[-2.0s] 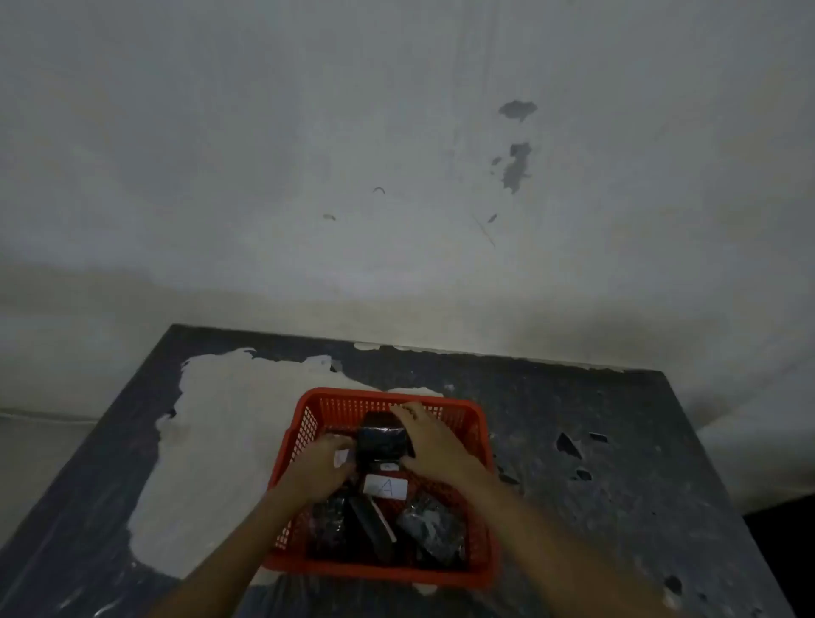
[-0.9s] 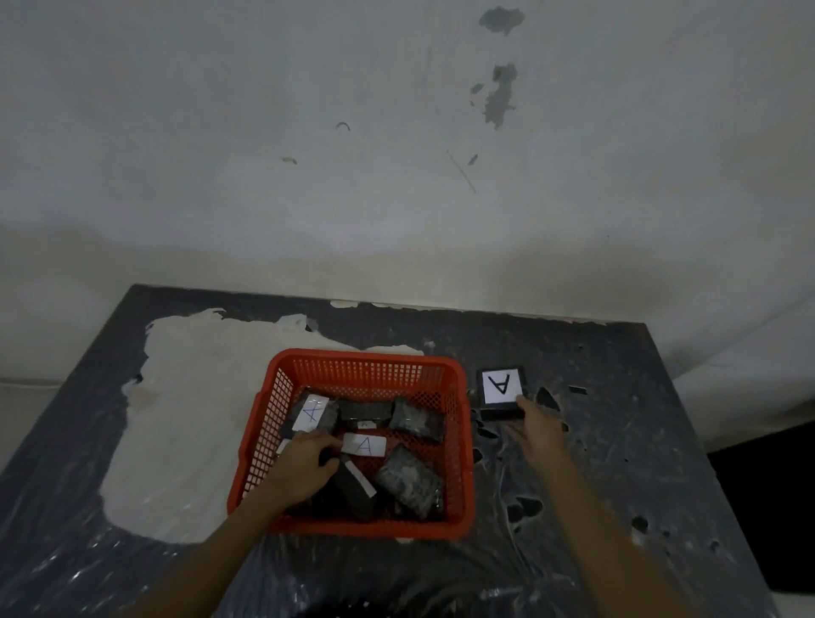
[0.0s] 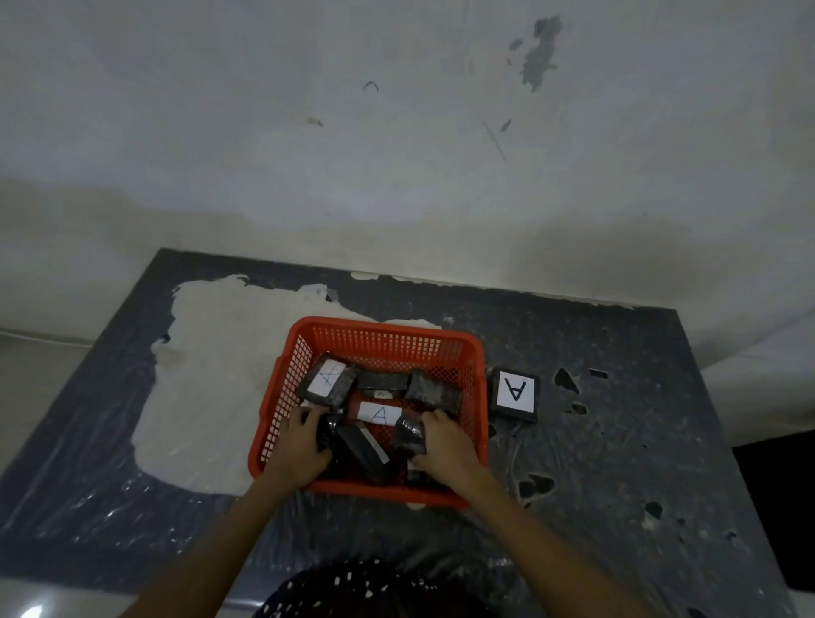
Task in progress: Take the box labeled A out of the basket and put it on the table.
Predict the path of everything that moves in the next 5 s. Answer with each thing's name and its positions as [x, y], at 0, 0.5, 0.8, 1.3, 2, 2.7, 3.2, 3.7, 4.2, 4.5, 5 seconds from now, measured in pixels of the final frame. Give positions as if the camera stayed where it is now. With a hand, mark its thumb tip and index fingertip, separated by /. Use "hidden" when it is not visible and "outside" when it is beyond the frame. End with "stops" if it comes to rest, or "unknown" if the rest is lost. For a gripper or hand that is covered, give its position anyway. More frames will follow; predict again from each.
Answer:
plastic-wrapped dark box labeled A: [413, 435] [507, 455] [505, 439] [519, 465] stops
plastic-wrapped dark box labeled A: [327, 427] [325, 427] [333, 411] [537, 390] [555, 437] stops
narrow wrapped dark box labeled A: [434, 392] [434, 392] [434, 392] [436, 393] [434, 394] [542, 354] stops
thick black box labeled A: [363, 450] [363, 450] [363, 450] [363, 450] [363, 450] [363, 450] [380, 438] [548, 376] [599, 420] stops
small dark box with small A label: [383, 382] [383, 382] [383, 382] [383, 382] [394, 374] [410, 361] [443, 332] [443, 332] [443, 332] [443, 332] [405, 349]
plastic-wrapped dark box labeled A: [418, 474] [418, 474] [418, 474] [418, 474] [418, 474] [418, 474] [418, 474] [418, 474] [430, 459] stops
left hand: [331, 451]/[326, 405] [336, 445]/[323, 409] [323, 424]/[327, 403] [408, 418]/[424, 397] [429, 377]/[431, 371] [375, 398]/[365, 393] [380, 425]/[367, 415] [418, 397]/[421, 380] [412, 456]/[414, 427] [411, 458]/[413, 429] [346, 400]/[318, 364]
right hand: [410, 458]/[420, 420] [517, 479]/[519, 438] [497, 438]/[498, 415] [541, 399]/[552, 392] [508, 389]/[508, 368] [556, 359]/[560, 360] [546, 361]/[559, 352] [561, 383]/[571, 372] [609, 430]/[622, 434] [505, 393]/[497, 381] [415, 391]/[410, 367]

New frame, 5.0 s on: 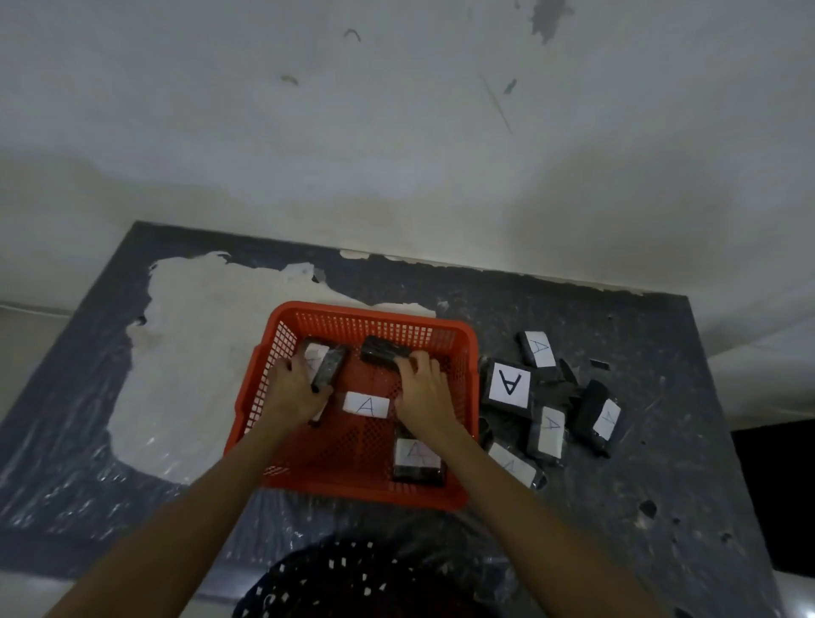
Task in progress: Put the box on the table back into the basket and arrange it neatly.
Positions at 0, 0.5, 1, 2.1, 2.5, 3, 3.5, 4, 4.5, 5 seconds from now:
small dark box with small A label: [385, 353] [385, 358] [375, 402] [355, 437] [355, 437] [355, 437] [355, 437] [355, 437] [345, 413] [316, 414]
plastic-wrapped dark box labeled A: [418, 457] [418, 457] [418, 457] [382, 378] [371, 362] stops
flat dark box labeled A: [305, 404] [305, 404] [305, 404] [311, 407] [315, 402] [352, 386] [400, 381] [417, 369] [412, 362] [411, 363]
left hand: [330, 392]/[302, 353] [325, 399]/[322, 340] [318, 374]/[332, 339] [309, 425]/[317, 388] [317, 426]/[320, 384] [351, 412]/[352, 369] [342, 384]/[351, 352] [340, 386]/[354, 359] [338, 423]/[346, 399] [299, 440]/[300, 414]
right hand: [403, 385]/[398, 359] [412, 382]/[407, 363] [410, 451]/[407, 403] [383, 399]/[386, 358] [366, 384]/[374, 348] [352, 406]/[348, 361] [402, 401]/[405, 367] [435, 384]/[423, 368] [427, 376]/[413, 351] [427, 387]/[414, 362]

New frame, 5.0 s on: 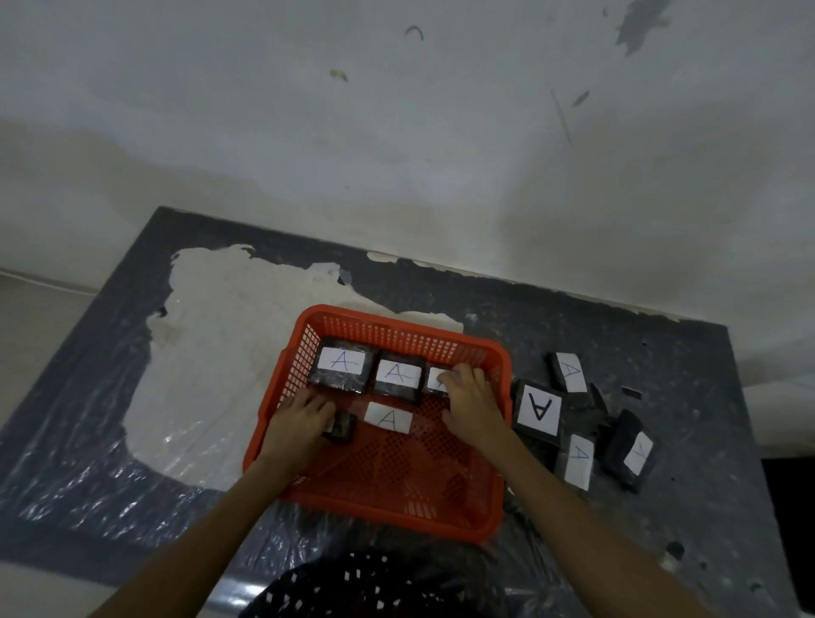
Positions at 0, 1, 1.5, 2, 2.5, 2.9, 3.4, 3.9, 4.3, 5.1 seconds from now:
square black box with bold A label: [539, 412] [559, 380] [434, 412] [446, 425] [463, 427] [458, 427] [452, 426] [458, 437] stops
plastic-wrapped dark box labeled A: [578, 463] [578, 463] [578, 463] [578, 463] [578, 463] [578, 463] [578, 463] [578, 451] [583, 417] [426, 481]
thick black box labeled A: [632, 450] [632, 450] [632, 450] [635, 439] [608, 399] [435, 428] [396, 430] [385, 434] stops
small dark box with small A label: [337, 426] [323, 396] stops
left hand: [319, 451]/[322, 425] [422, 422]/[428, 392] [418, 400]/[407, 384] [433, 419]/[423, 398] [446, 449]/[443, 392] [425, 443]/[432, 363] [376, 454]/[392, 391] [370, 463]/[382, 399] [376, 455]/[392, 397] [409, 444]/[433, 404]
right hand: [453, 406]/[441, 378] [528, 383]/[590, 344] [480, 394]/[490, 385] [598, 447]/[660, 452] [572, 429]/[620, 391] [436, 459]/[432, 384] [461, 447]/[452, 407] [556, 450]/[607, 446] [549, 429]/[593, 404] [437, 496]/[435, 460]

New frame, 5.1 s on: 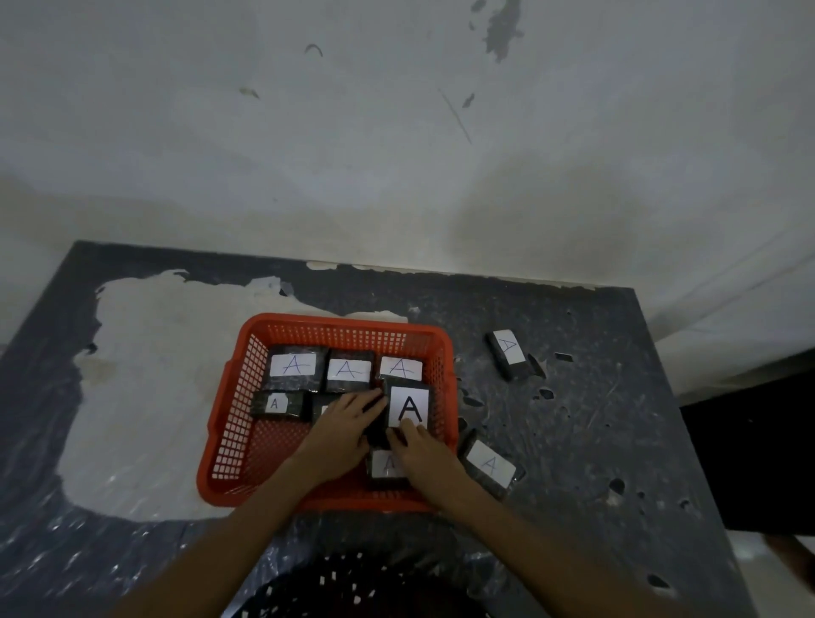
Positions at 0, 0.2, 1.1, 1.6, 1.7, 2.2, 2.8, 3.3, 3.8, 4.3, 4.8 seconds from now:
plastic-wrapped dark box labeled A: [489, 466] [489, 466] [417, 404] [318, 466] [322, 466] [278, 462] hidden hidden [258, 437] stops
narrow wrapped dark box labeled A: [507, 352] [507, 352] [507, 352] [507, 352] [507, 352] [507, 352] [507, 352] [507, 352] [507, 352] [507, 352] [496, 338]
thick black box labeled A: [323, 409] [323, 409] [323, 409] [323, 409] [323, 409] [323, 409] [323, 409] [323, 409] [343, 413] stops
left hand: [367, 435]/[385, 392] [392, 436]/[404, 385] [332, 393]/[343, 392] [307, 447]/[307, 442] [312, 447]/[310, 439] [263, 440]/[260, 418] [313, 441]/[286, 412] [317, 471]/[294, 412] [325, 460]/[334, 404] [319, 461]/[337, 402] [329, 445]/[346, 389]
right hand: [401, 480]/[395, 445] [400, 441]/[399, 429] [414, 444]/[429, 375] [372, 446]/[362, 414] [381, 447]/[371, 423] [363, 435]/[346, 404] [355, 456]/[351, 403] [363, 453]/[356, 410] [364, 455]/[358, 402] [367, 454]/[359, 401] [485, 351]/[503, 326]

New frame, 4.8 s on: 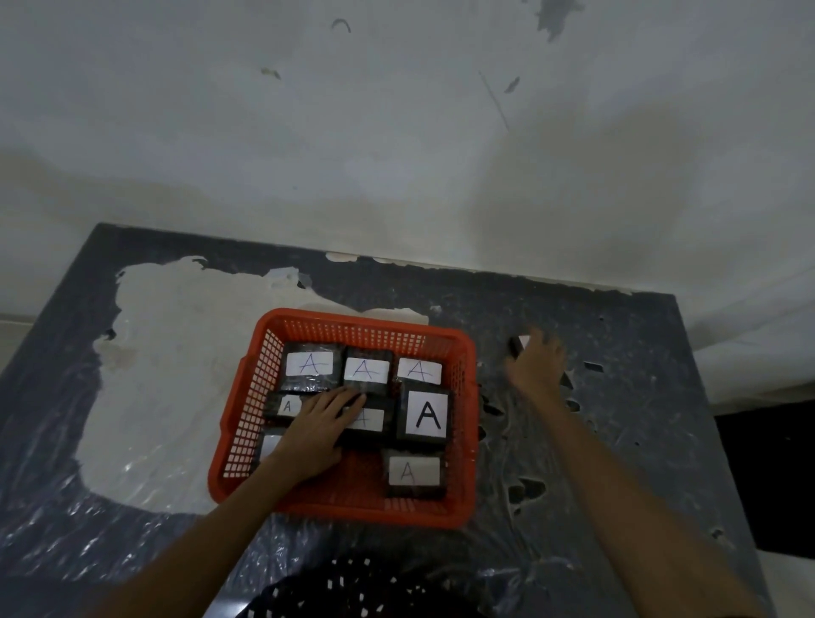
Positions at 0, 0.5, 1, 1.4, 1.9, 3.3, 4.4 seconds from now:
narrow wrapped dark box labeled A: [522, 345] [518, 356] [511, 347] [342, 452] [343, 473] [357, 478] [292, 432]
left hand: [342, 447]/[362, 391] [329, 458]/[350, 400] [325, 451]/[330, 397] [311, 441]/[313, 392] [308, 428]/[319, 395] [365, 474]/[365, 443] [297, 433]/[305, 407]
right hand: [510, 359]/[531, 332] [514, 369]/[533, 348] [506, 359]/[526, 342] [355, 476]/[345, 432] [366, 474]/[361, 431] [420, 457]/[379, 429] [353, 428]/[345, 410]

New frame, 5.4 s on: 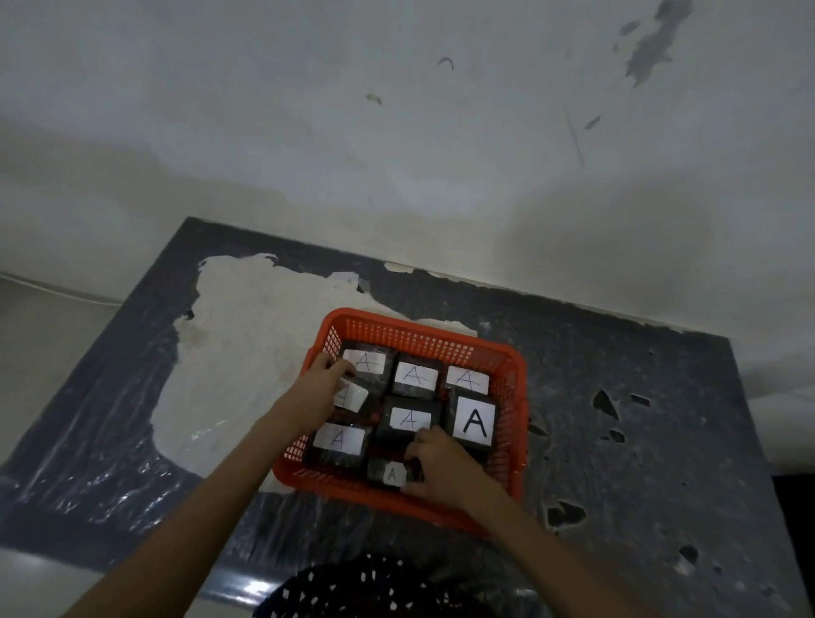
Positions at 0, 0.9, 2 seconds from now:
left hand: [342, 394]/[354, 369] [377, 439]/[361, 385] [390, 457]/[399, 445]
right hand: [404, 481]/[408, 451] [402, 446]/[404, 405] [489, 438]/[499, 396]

